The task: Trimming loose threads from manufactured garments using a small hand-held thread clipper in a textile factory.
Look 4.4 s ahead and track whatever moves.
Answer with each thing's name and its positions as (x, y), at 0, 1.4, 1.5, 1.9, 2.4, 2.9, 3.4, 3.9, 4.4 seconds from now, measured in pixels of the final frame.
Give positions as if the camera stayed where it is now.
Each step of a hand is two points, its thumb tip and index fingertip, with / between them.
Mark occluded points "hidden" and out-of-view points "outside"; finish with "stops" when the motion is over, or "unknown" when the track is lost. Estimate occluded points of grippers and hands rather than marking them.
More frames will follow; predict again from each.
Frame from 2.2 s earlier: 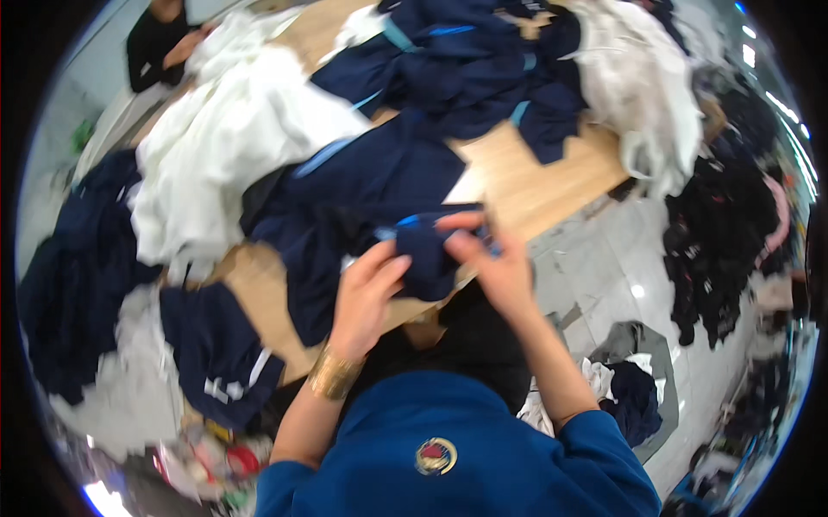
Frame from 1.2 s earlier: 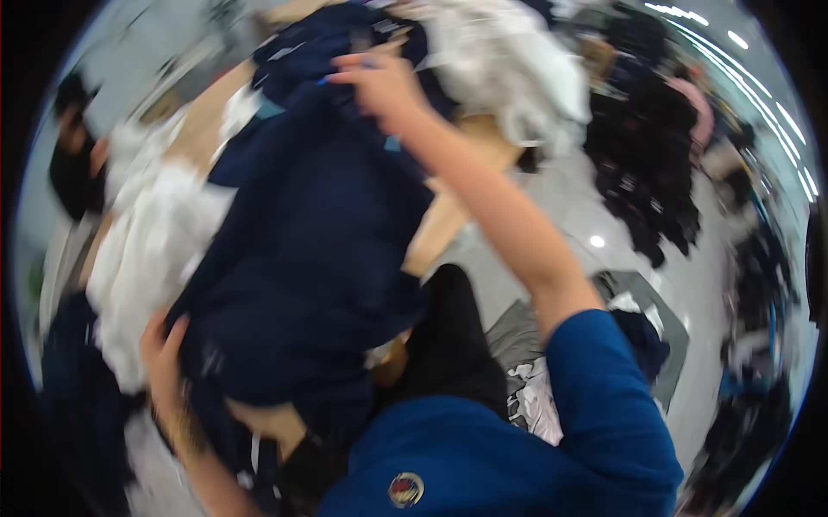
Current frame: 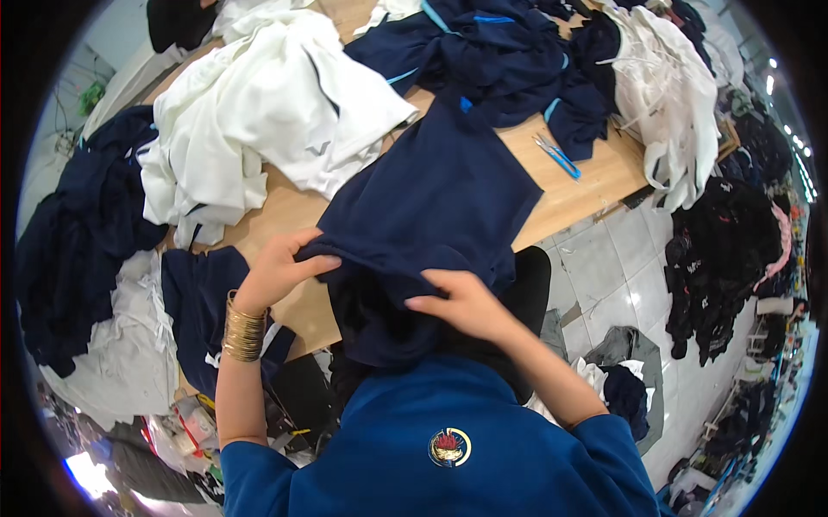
navy shorts with blue trim: (420, 226) (443, 240) (447, 237) (465, 231) (572, 291) (668, 355) (594, 320) (578, 307) (603, 328)
left hand: (333, 268)/(338, 258) (411, 300)/(393, 297) (404, 297)/(393, 299) (476, 295)/(473, 289) (568, 215)/(571, 193) (552, 301)/(571, 249) (568, 249)/(574, 246) (609, 418)/(650, 386) (621, 463)/(654, 449)
right hand: (414, 299)/(417, 293) (526, 166)/(526, 173) (583, 178)/(573, 184) (472, 333)/(464, 315) (505, 305)/(504, 277) (639, 329)/(635, 309) (676, 378)/(669, 371) (585, 352)/(583, 340) (595, 340)/(599, 325)

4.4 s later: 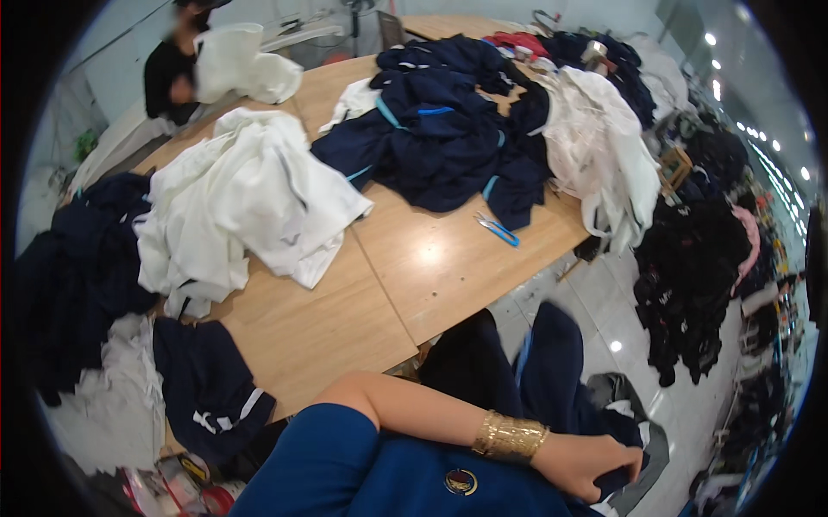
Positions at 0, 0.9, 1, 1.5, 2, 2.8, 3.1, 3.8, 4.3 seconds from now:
navy shorts with blue trim: (556, 375) (550, 317) (562, 316) (553, 326) (582, 336) (60, 150) (60, 274) (59, 285) (69, 277)
left hand: (593, 487)/(625, 468) (595, 313)/(591, 336) (597, 316)/(582, 331) (544, 306)/(506, 298) (574, 364)/(570, 335) unknown
right hand: (555, 388)/(558, 375) (565, 343)/(584, 326) (592, 336)/(605, 320) (673, 338)/(666, 324) (604, 308)/(581, 255) (430, 213)/(418, 202) (447, 244)/(440, 236) (461, 281)/(461, 278) (492, 304)/(490, 301)

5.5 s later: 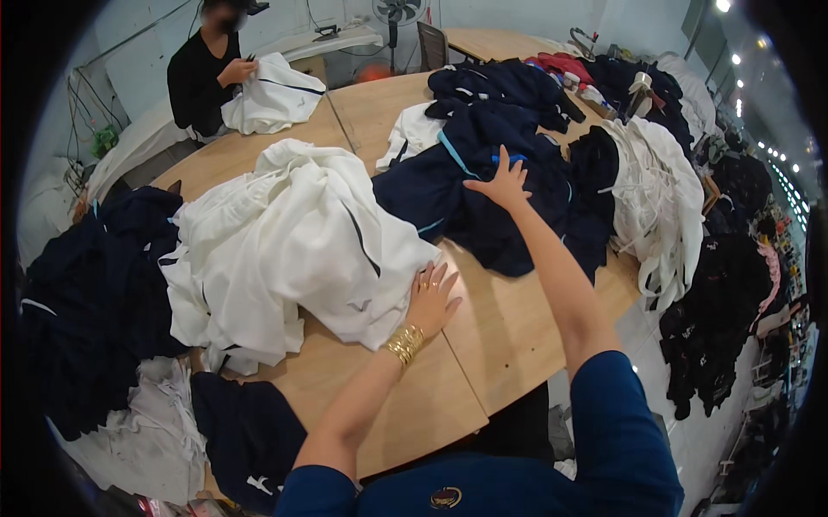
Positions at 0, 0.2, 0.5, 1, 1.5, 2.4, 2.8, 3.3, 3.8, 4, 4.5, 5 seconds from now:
navy garment with light blue stripe: (489, 145) (489, 145) (480, 135) (406, 141) (376, 186) (376, 186) (376, 186) hidden hidden hidden hidden hidden
navy garment: (498, 235) (498, 235) (498, 235) (498, 235) (511, 230) (459, 148) (459, 148) (459, 148) (459, 148) hidden hidden hidden
navy garment with light blue piping: (585, 233) (585, 233) (585, 233) (585, 233) (585, 233) (568, 212) (476, 94) (456, 254) stops
navy drawstring shorts with blue trim: hidden hidden hidden (516, 138) (516, 138) (516, 138) (516, 138) (480, 146) (567, 83) (658, 144) (663, 422) (456, 350)
left hand: (458, 301)/(456, 276) (462, 301)/(460, 275) (466, 303)/(463, 275) (456, 310)/(453, 286) (462, 303)/(460, 274) (464, 301)/(462, 271) (456, 302)/(454, 273) (465, 303)/(463, 273) (460, 297)/(458, 268) (457, 291)/(426, 255) (429, 316)/(424, 275) (392, 397)/(377, 374)
right hand: (467, 189)/(504, 145) (466, 172)/(499, 129) (486, 161)/(495, 140) (363, 175)/(362, 161) (525, 198)/(546, 180) (550, 193)/(568, 186) (371, 92)/(388, 74) (500, 126)/(524, 119) (593, 7)/outside outside (708, 185)/(698, 169) (554, 359)/(543, 354)

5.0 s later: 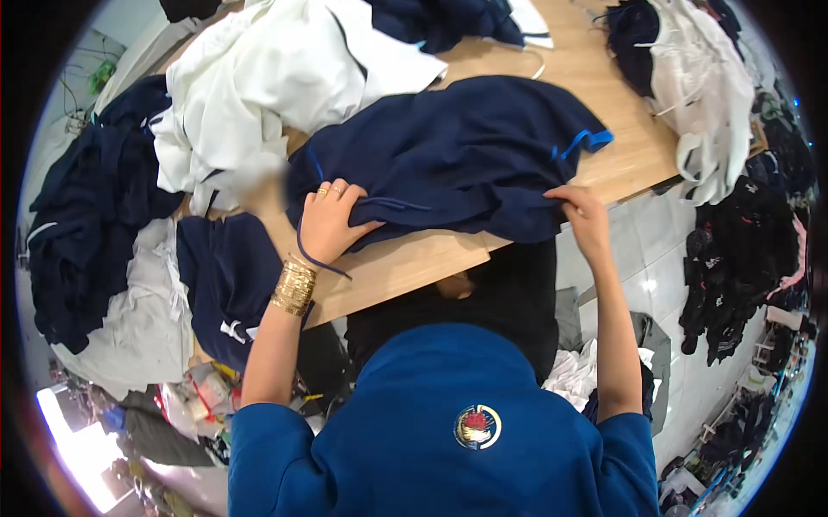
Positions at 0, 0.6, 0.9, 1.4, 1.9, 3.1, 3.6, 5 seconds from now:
navy drawstring shorts with blue trim: (446, 162) (427, 173) (424, 174) (422, 175) (424, 178) (434, 168) (441, 169) (428, 184)
left hand: (374, 222)/(358, 195) (298, 235)/(299, 219) (318, 333)/(331, 301) (295, 205)/(301, 207) (286, 207)/(291, 210) (380, 245)/(386, 220) (389, 249)/(389, 239) (401, 239)/(421, 225)
right hand: (569, 202)/(556, 192) (498, 201)/(496, 187) (510, 191)/(510, 184) (567, 170)/(561, 167) (597, 178)/(590, 170) (481, 197)/(476, 193) (467, 228)/(458, 206) (573, 166)/(563, 155)

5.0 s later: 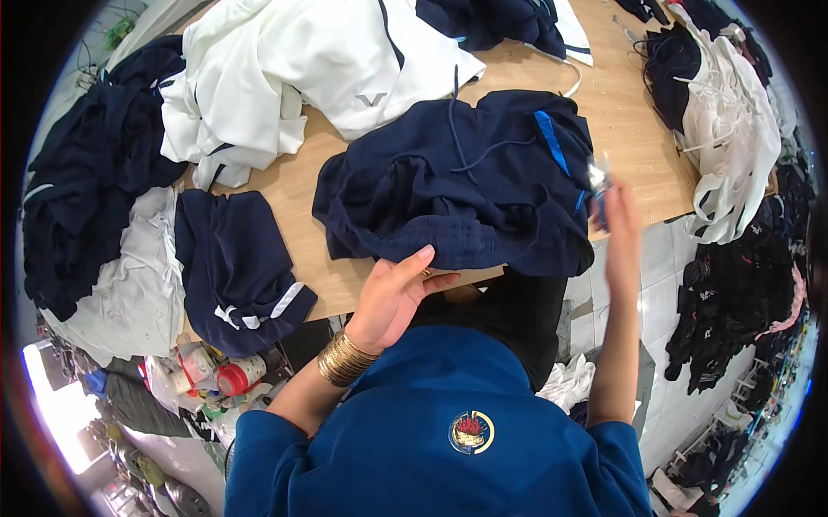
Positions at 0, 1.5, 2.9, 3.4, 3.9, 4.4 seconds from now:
blue thread clipper: (599, 194) (540, 228) (535, 269) stops
navy drawstring shorts with blue trim: (459, 187) (468, 202) (474, 202) stops
left hand: (426, 245)/(448, 231) (455, 240)/(476, 234) (440, 225)/(485, 235) (457, 232)/(486, 235) (468, 239)/(484, 234) (470, 242)/(491, 238)
right hand: (608, 195)/(599, 180) (491, 253)/(491, 243) (521, 280)/(547, 258) stops

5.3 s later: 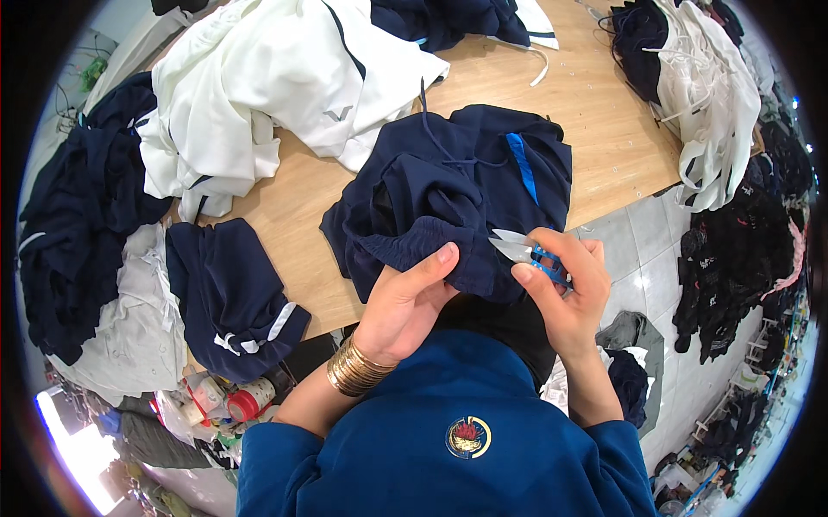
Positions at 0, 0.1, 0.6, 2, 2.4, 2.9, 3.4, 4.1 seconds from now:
blue thread clipper: (530, 253) (536, 251) (582, 223) (518, 278) (524, 274) (532, 265) (526, 275) (525, 267)
left hand: (447, 245)/(464, 231) (449, 246)/(464, 229) (467, 271)/(461, 238) (470, 277)/(464, 247) (470, 276)/(464, 248) (462, 265)/(462, 237) stops
right hand: (511, 269)/(531, 244) (511, 268)/(531, 239) (538, 213)/(534, 219) (507, 291)/(533, 265) (513, 287)/(538, 265) (515, 283)/(539, 257) (514, 291)/(538, 263) (512, 282)/(537, 258)

